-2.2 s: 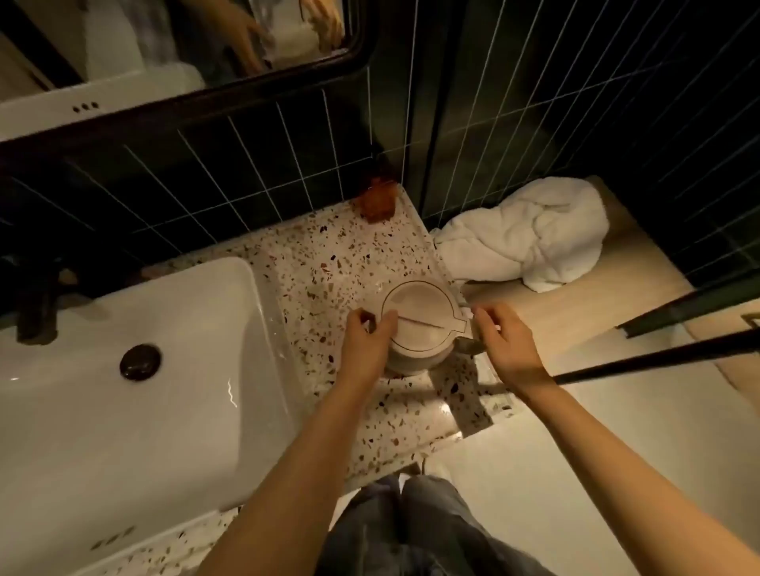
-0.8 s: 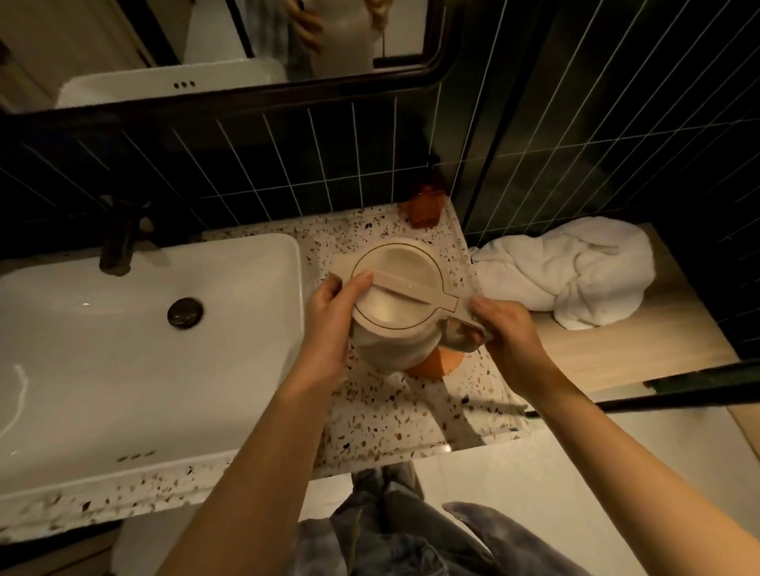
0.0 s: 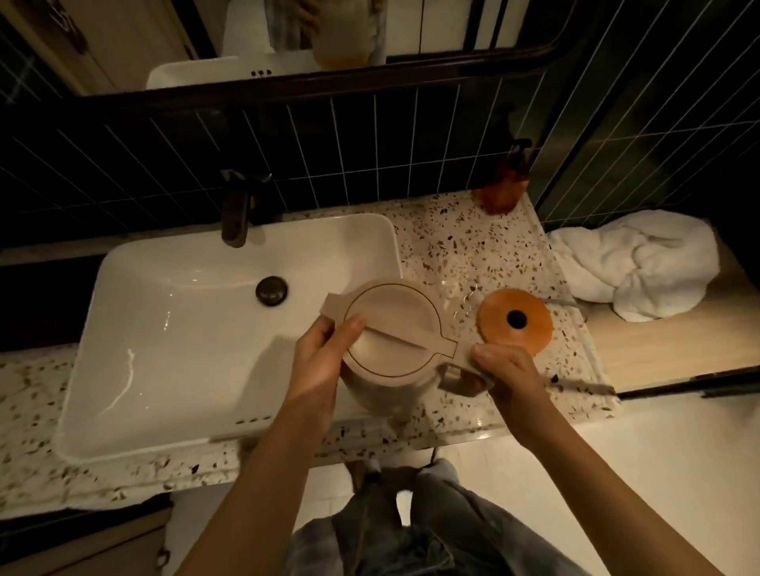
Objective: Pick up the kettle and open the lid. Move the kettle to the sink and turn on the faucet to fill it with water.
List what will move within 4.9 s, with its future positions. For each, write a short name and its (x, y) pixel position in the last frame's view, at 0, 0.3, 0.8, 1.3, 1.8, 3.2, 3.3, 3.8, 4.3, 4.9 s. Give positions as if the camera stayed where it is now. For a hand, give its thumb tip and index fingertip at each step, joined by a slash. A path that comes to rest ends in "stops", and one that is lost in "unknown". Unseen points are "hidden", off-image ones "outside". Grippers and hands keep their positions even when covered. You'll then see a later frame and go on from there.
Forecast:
beige electric kettle: (393, 347) (396, 366) (395, 366) (402, 364) (425, 366) (374, 351) (348, 342) (260, 315) (250, 274) (251, 275)
left hand: (363, 317)/(363, 305) (367, 338)/(369, 324) (362, 335)/(350, 315) (380, 325)/(369, 293) (434, 338)/(418, 296) (333, 335)/(338, 320) (310, 326)/(314, 312) (232, 284)/(241, 278) (218, 241)/(231, 247) (216, 259)/(218, 263)
right hand: (475, 351)/(475, 391) (472, 378)/(466, 409) (471, 384)/(478, 417) (476, 380)/(478, 415) (476, 381)/(482, 414) (443, 345)/(451, 383) (413, 331)/(426, 373) (308, 277)/(307, 306) (289, 241)/(285, 265) (297, 253)/(302, 279)

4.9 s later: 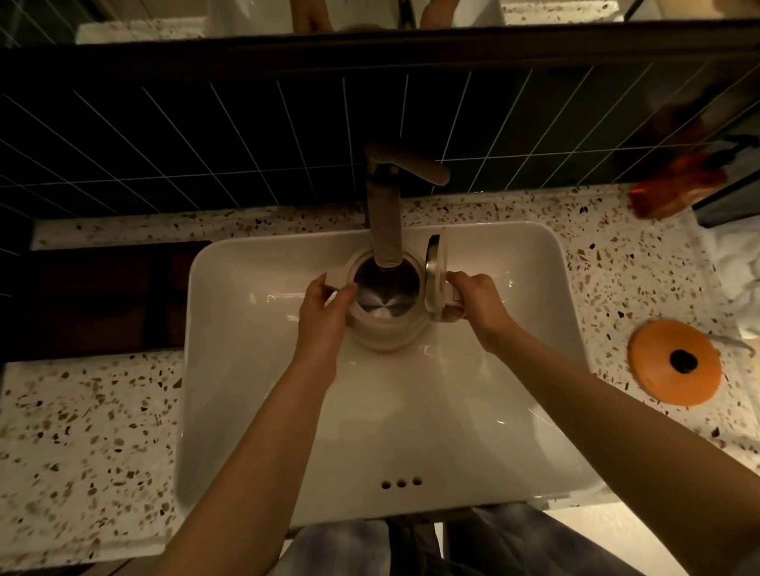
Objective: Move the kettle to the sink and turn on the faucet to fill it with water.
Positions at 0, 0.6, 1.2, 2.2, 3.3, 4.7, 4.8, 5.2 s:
dark metal faucet lever: (407, 165) (426, 169) (409, 157) (400, 154) stops
left hand: (356, 283)/(347, 281) (430, 196)/(437, 152) (428, 162)/(412, 127) (350, 271)/(357, 272) stops
right hand: (448, 275)/(444, 304) (454, 271)/(455, 293) (456, 266)/(457, 283) (455, 271)/(459, 288) stops

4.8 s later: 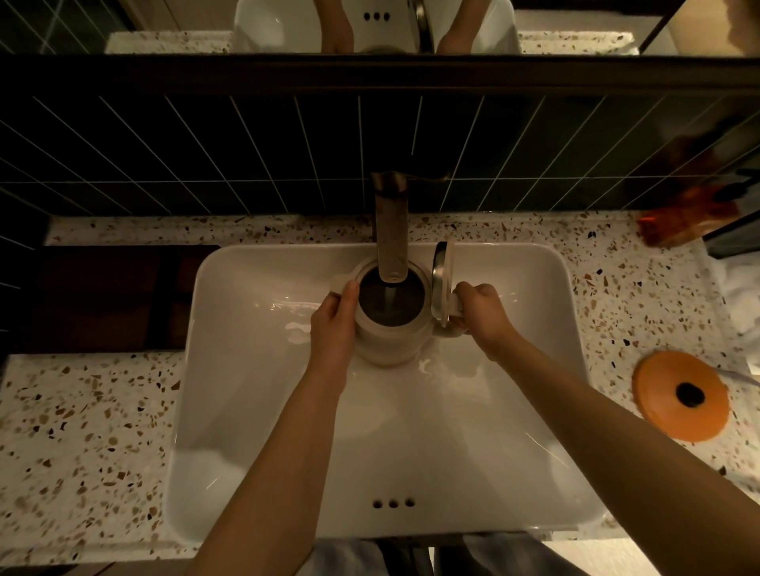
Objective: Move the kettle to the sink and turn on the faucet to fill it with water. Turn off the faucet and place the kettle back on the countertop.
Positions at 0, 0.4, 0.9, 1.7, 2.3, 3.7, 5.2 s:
beige electric kettle: (394, 311) (395, 312) (395, 312) (393, 311) (394, 312) (398, 327) (650, 507)
dark metal faucet lever: (410, 172) (410, 172) (410, 172) (410, 172) (413, 185) stops
left hand: (354, 280)/(365, 287) (355, 281)/(364, 285) (355, 281)/(365, 289) (345, 249)/(332, 223) (404, 219)/(434, 174) (355, 307)/(359, 302) (651, 495)/(612, 444)
right hand: (459, 291)/(462, 310) (460, 291)/(463, 310) (459, 290)/(464, 309) (462, 290)/(465, 304) (463, 289)/(469, 304) (465, 314)/(455, 330) outside/(737, 535)

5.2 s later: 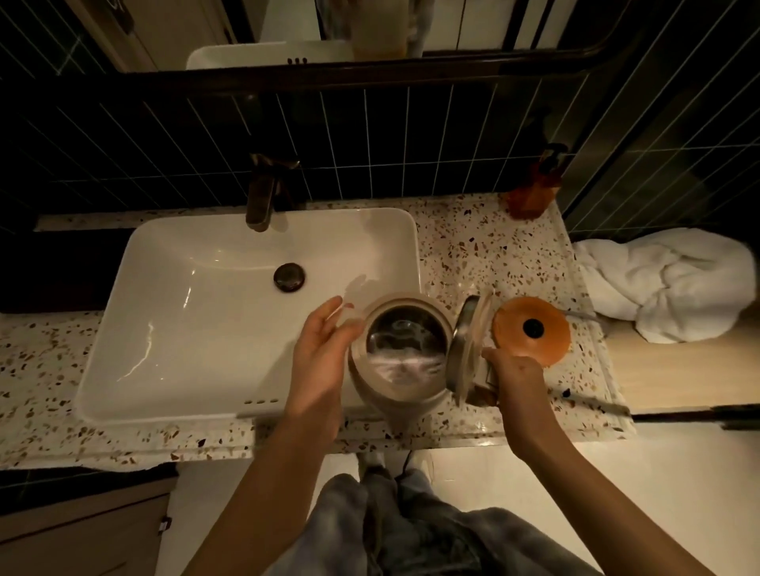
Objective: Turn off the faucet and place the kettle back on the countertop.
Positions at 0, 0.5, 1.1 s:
beige electric kettle: (407, 359) (384, 349) (419, 360)
left hand: (360, 317)/(354, 296) (515, 333)/(524, 286) (409, 336)/(419, 285)
right hand: (484, 353)/(472, 377) (490, 358)/(483, 385) (486, 352)/(498, 388)

